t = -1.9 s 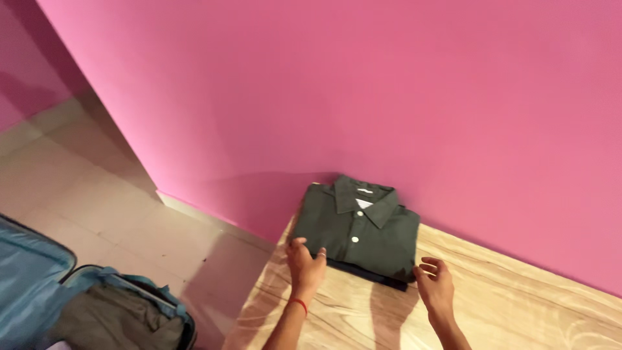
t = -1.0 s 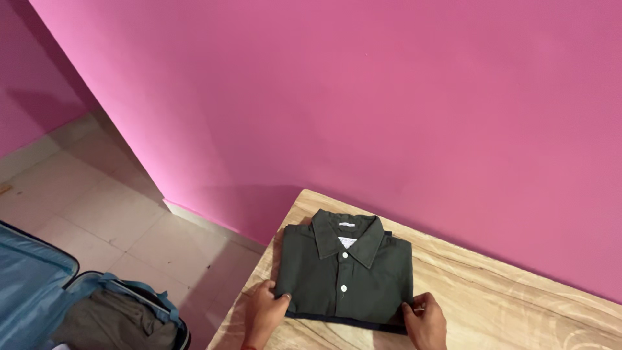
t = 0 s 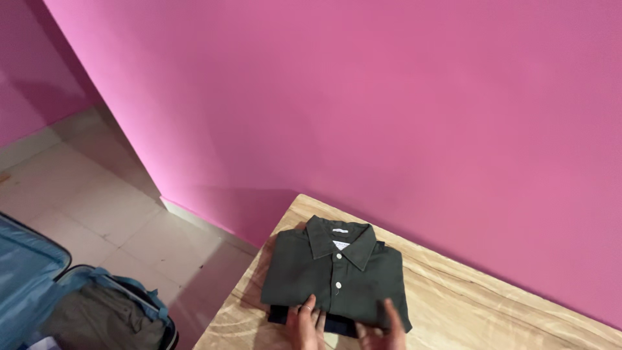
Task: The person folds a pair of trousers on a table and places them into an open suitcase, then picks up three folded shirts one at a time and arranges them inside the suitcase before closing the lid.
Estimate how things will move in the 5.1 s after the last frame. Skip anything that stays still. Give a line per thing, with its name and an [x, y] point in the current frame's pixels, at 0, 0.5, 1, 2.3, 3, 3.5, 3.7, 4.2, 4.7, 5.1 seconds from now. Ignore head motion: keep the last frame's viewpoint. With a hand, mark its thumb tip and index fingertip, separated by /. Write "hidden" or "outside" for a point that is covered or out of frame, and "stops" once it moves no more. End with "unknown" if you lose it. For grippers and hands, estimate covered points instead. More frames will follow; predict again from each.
dark green folded shirt: [337, 275] [351, 265] [345, 267] outside outside stops
navy folded shirt: [338, 326] [338, 326] [338, 326] [338, 326] [338, 326] [338, 326] [322, 279] [344, 273] [338, 284] [330, 288]
left hand: [310, 298]/[304, 295] [253, 259]/[298, 269] [295, 257]/[290, 247] outside outside [179, 288]/[142, 282] [252, 269]/[223, 256] [314, 272]/[279, 257] [310, 260]/[301, 267] [291, 259]/[285, 247]
right hand: [392, 302]/[379, 296] [434, 262]/[404, 280] [392, 239]/[393, 243] outside/[158, 333] [141, 293]/[145, 284] [233, 246]/[233, 233] [298, 239]/[298, 220] [377, 272]/[421, 262] [379, 272]/[387, 272] [383, 266]/[376, 266]

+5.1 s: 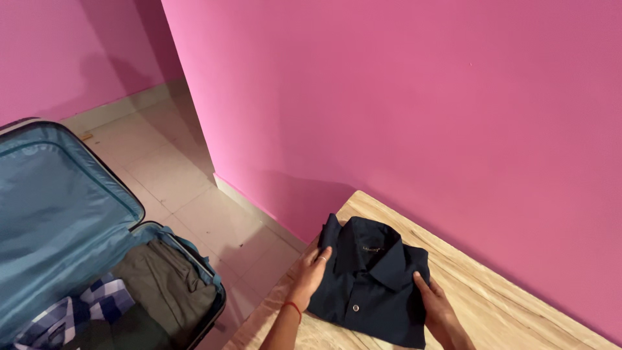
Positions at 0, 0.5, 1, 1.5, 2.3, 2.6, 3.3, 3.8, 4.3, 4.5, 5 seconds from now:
navy folded shirt: [367, 284] [366, 306] [359, 303] [365, 304] [358, 297] [321, 283] [166, 271] [116, 257] [139, 270] [121, 264] [121, 264]
suitcase with blue lining: [87, 253] [87, 253] [87, 253] [87, 253] [87, 253] [87, 253] [87, 253] [87, 253] [87, 253] [87, 253] [65, 264]
left hand: [327, 251]/[321, 239] [315, 280]/[306, 289] [348, 277]/[331, 267] [325, 267]/[310, 255] [323, 265]/[309, 259] [282, 254]/[274, 252] [114, 267]/[103, 272] [85, 275]/[70, 280] [123, 292]/[112, 275] [50, 282]/[49, 272] outside
right hand: [417, 276]/[409, 275] [417, 304]/[426, 322] [390, 284]/[411, 281] [415, 292]/[425, 290] [396, 269]/[399, 274] [358, 250]/[367, 250] [215, 241]/[221, 219] [153, 226]/[156, 202] [175, 266]/[164, 243] [179, 235]/[177, 221] [219, 257]/[226, 244]

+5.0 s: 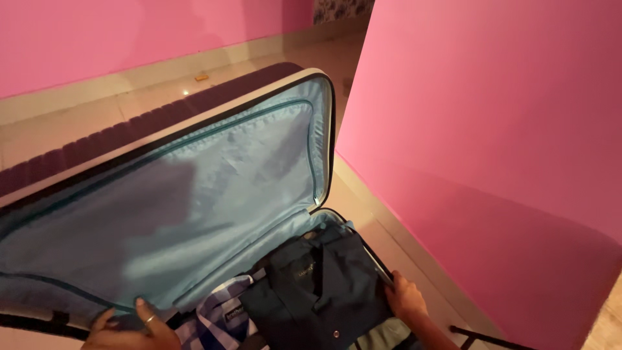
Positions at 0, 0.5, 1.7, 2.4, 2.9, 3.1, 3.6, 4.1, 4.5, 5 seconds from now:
dark green folded shirt: [253, 343] [253, 343] outside outside outside outside outside outside outside outside
navy folded shirt: [319, 294] [321, 296] [358, 329] outside outside outside outside outside outside outside
suitcase with blue lining: [228, 256] [231, 256] [258, 245] [483, 246] outside outside outside outside outside outside
left hand: [143, 299]/[117, 320] [95, 314]/[61, 330] [92, 289]/[95, 301] [350, 166]/[325, 200] outside outside outside outside outside outside
right hand: [386, 288]/[393, 272] [386, 285]/[393, 274] [433, 292]/[450, 301] outside outside outside outside outside outside outside

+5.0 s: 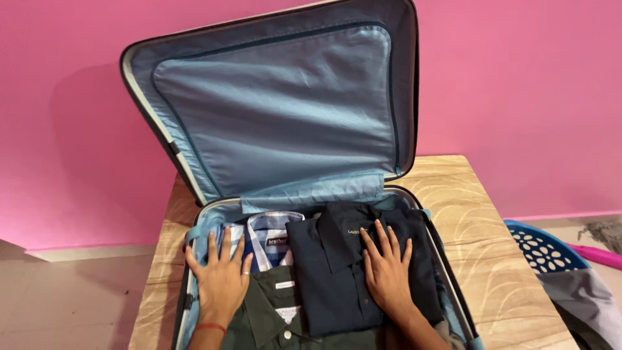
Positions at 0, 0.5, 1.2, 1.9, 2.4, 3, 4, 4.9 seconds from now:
navy folded shirt: [356, 272] [356, 272] [356, 272] [364, 267] [365, 261] [365, 250] [355, 262] [356, 263]
left hand: [248, 256]/[241, 237] [222, 280]/[232, 255] [219, 312]/[226, 284] [306, 265]/[296, 260] [308, 216]/[302, 221] [295, 220]/[302, 224] [333, 239]/[328, 241] [298, 269]/[283, 244]
right hand: [366, 254]/[363, 230] [405, 292]/[401, 256] [425, 302]/[414, 274] [396, 315]/[381, 283] [406, 235]/[409, 209] [416, 209]/[417, 206] [386, 241]/[396, 234] [393, 235]/[390, 206]

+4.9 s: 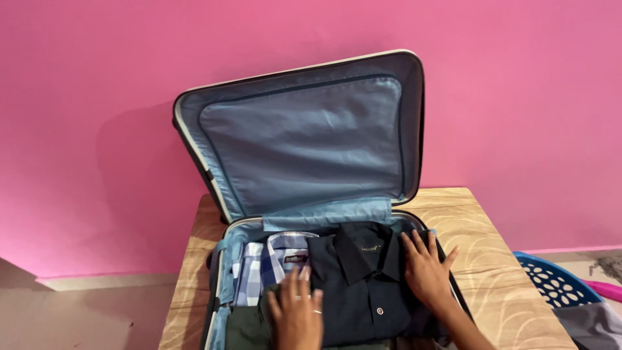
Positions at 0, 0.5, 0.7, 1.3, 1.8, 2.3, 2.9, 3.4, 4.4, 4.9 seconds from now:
dark green folded shirt: [260, 330] [260, 330] [260, 330] [260, 330] [260, 330] [303, 334] [308, 339] [309, 327] [320, 329] [315, 332]
left hand: [319, 292]/[305, 267] [282, 300]/[265, 295] [282, 301]/[265, 286] [274, 262]/[263, 261] [271, 283]/[263, 266] outside/[301, 347] outside/[293, 335] [282, 339]/[303, 314] outside [324, 331]/[325, 301]
right hand: [410, 260]/[405, 231] [329, 343]/[318, 305] [328, 342]/[319, 304] [308, 269]/[301, 253] [318, 295]/[310, 284] outside outside/[331, 339] outside/[344, 317] outside/[351, 347] [333, 332]/[323, 310]

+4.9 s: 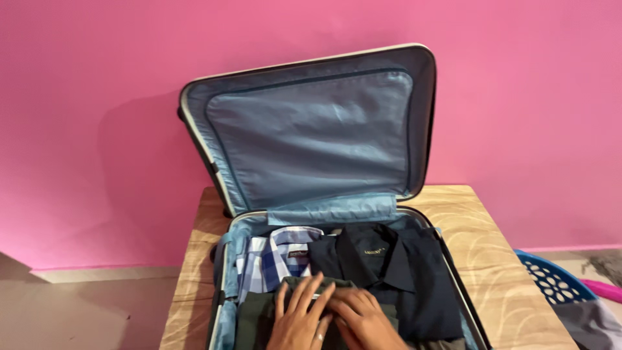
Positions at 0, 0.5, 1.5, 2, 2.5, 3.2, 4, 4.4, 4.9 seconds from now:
navy folded shirt: [389, 282] [389, 282] [385, 276] [381, 270] [381, 271] stops
left hand: [330, 322]/[331, 293] [321, 280]/[311, 261] [330, 241]/[329, 245] [321, 236]/[320, 236] [332, 253]/[322, 247] [261, 253]/[263, 237] [264, 253]/[258, 246] [313, 262]/[313, 246] [389, 322]/[385, 311]
right hand: [339, 323]/[330, 302] [377, 288]/[380, 263] [406, 243]/[411, 253] [398, 234]/[402, 238] [404, 256]/[414, 252] [317, 268]/[303, 254] [381, 268]/[376, 250] [431, 308]/[440, 292] [433, 345]/[447, 336]

